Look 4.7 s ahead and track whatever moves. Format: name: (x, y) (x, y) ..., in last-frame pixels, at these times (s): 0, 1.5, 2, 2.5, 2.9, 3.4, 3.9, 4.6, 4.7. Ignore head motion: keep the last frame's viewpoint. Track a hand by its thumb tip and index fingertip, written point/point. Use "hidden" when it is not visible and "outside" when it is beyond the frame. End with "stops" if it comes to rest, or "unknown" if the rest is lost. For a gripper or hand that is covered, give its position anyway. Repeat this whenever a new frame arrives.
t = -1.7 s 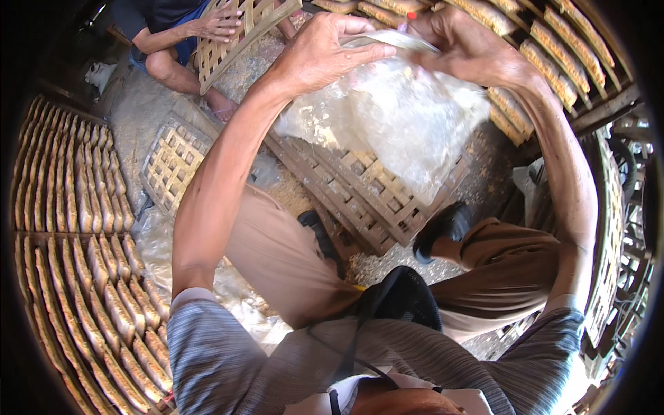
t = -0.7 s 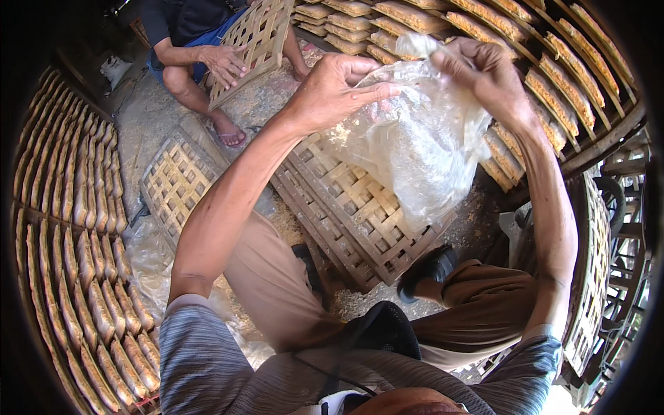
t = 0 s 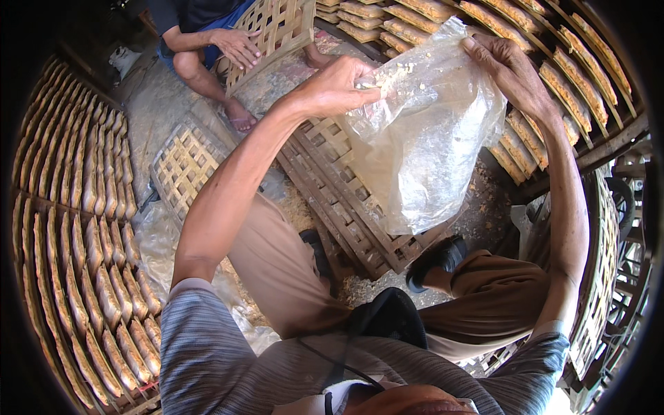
translucent plastic sheet: (427, 130) (399, 157) (379, 149) (367, 140) (387, 143) (387, 151) (403, 145) (423, 122) (418, 127)
left hand: (401, 96)/(393, 94) (391, 115)/(380, 108) (394, 104)/(390, 102) (369, 81)/(370, 81) (370, 108)/(368, 97) (380, 100)/(374, 91) (396, 101)/(385, 91) (394, 87)/(386, 87) (395, 102)/(385, 101)
right hand: (464, 48)/(462, 55) (422, 122)/(425, 116) (408, 127)/(408, 121) (444, 134)/(450, 128) (432, 128)/(432, 119) (416, 122)/(423, 116) (406, 88)/(403, 84) (447, 55)/(441, 68) (439, 56)/(431, 67)

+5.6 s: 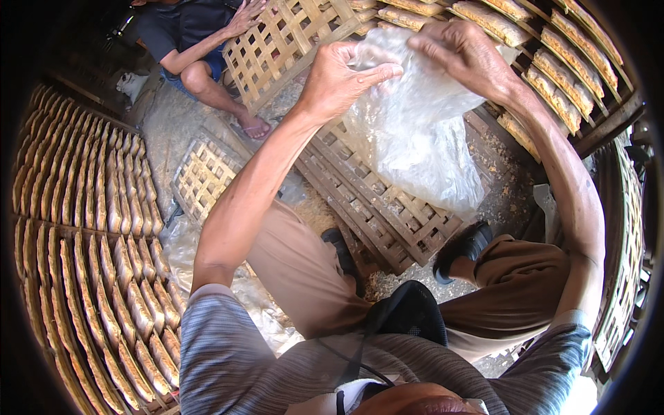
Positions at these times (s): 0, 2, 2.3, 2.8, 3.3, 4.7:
translucent plastic sheet: (417, 116) (420, 99) (394, 126) (403, 117) (400, 124) (420, 107)
left hand: (398, 73)/(396, 67) (400, 90)/(403, 85) (386, 89)/(379, 85) (390, 82)/(387, 77) (388, 87)/(381, 84) (380, 76)/(373, 61)
right hand: (414, 55)/(417, 44) (422, 68)/(420, 26) (432, 73)/(435, 75) (426, 89)/(431, 76) (414, 92)/(418, 81) (426, 45)/(431, 38)

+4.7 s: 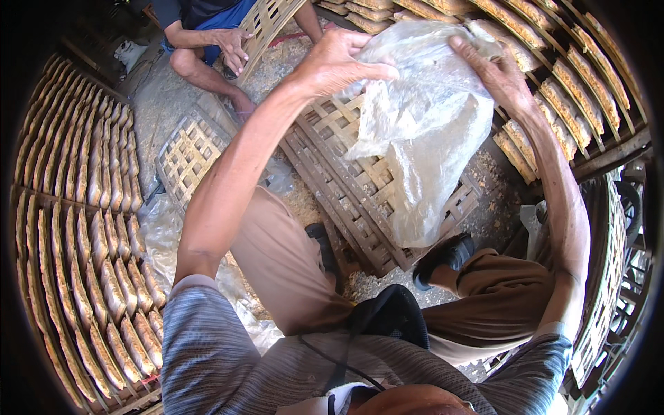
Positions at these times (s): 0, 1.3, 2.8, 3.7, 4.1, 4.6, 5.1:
translucent plastic sheet: (427, 114) (432, 95) (431, 92) (327, 92) (190, 214) (190, 270) hidden
left hand: (393, 77)/(387, 60) (378, 61)/(380, 55) (345, 33)/(347, 39) (305, 33)/(320, 23) (151, 226)/(148, 214) (187, 275)/(186, 268) (346, 146)/(344, 144)
right hand: (446, 55)/(448, 49) (501, 41)/(488, 45) (528, 49)/(513, 51) (507, 103)/(510, 98) (515, 123)/(518, 116) (487, 140)/(488, 132) (434, 149)/(435, 136)

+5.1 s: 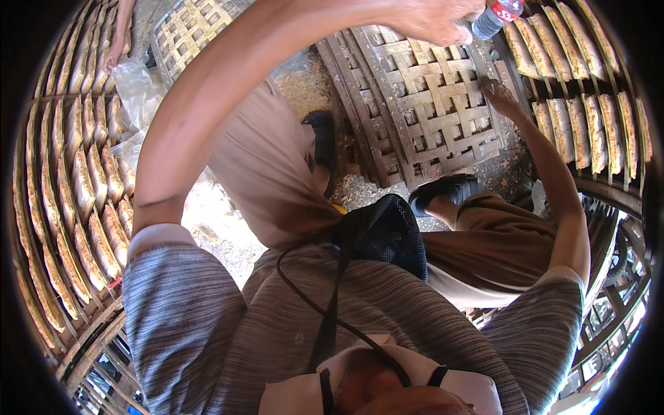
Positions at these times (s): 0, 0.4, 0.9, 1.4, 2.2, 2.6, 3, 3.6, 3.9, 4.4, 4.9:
woven bamboo tray: (431, 88) (441, 86) (442, 56) (476, 59) (514, 68) (525, 81) (555, 54) hidden (565, 8) (572, 18) (568, 15)
left hand: (431, 29)/(423, 27) (399, 2)/outside outside outside outside outside outside unknown
right hand: (478, 89)/(482, 78) (491, 106)/(499, 92) (535, 87)/(532, 92) (550, 99)/(568, 110) (586, 105)/(590, 96) (583, 114)/(587, 106) (594, 119)/(594, 125) (570, 84)/(565, 83) (555, 80)/(556, 77) (573, 85)/(590, 79) (587, 87)/(586, 75)

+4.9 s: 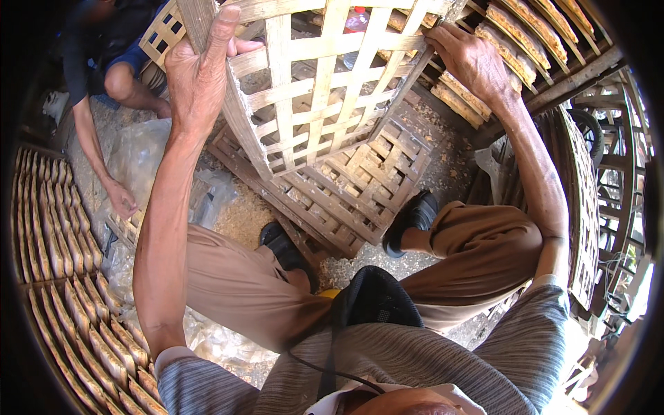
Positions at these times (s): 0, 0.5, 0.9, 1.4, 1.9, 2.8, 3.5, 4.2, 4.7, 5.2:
woven bamboo tray: (316, 67) (313, 71) (312, 73) (324, 57) (334, 53) (330, 55) (352, 62) (341, 65) (339, 72) (335, 82)
left hand: (228, 15)/(225, 54) (207, 23)/(209, 57) (209, 22)/(210, 56) (216, 22)/(225, 27) (222, 28)/(229, 36) (237, 32)/(240, 33) (254, 54)/(251, 46) (240, 66)/(238, 54) (243, 72)/(232, 57) (236, 67)/(226, 55)
right hand: (440, 43)/(431, 34) (422, 67)/(429, 54) (418, 58)/(421, 39) (433, 39)/(427, 32) (455, 29)/(447, 21) (452, 46)/(446, 35) (453, 70)/(448, 55) (453, 64)/(445, 46) (450, 77)/(446, 62) (443, 74)/(435, 58)

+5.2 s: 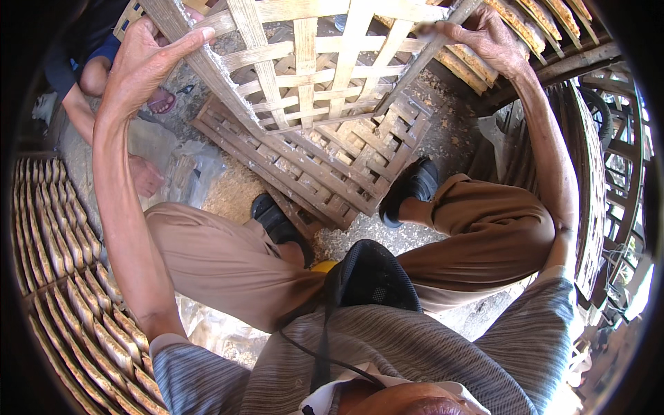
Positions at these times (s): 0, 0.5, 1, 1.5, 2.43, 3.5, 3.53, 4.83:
woven bamboo tray: (316, 39) (321, 37) (316, 38) (313, 36) (319, 37) (321, 14) stops
left hand: (204, 34)/(194, 25) (210, 33)/(200, 23) (206, 35)/(198, 23) (207, 34)/(198, 21) (212, 33)/(205, 24) (222, 34)/(212, 26) stops
right hand: (445, 31)/(435, 14) (447, 35)/outside (438, 47)/(425, 8) (429, 43)/(418, 15) (437, 34)/(429, 6) (451, 11)/(445, 11) (448, 5)/(442, 6) (456, 1)/outside

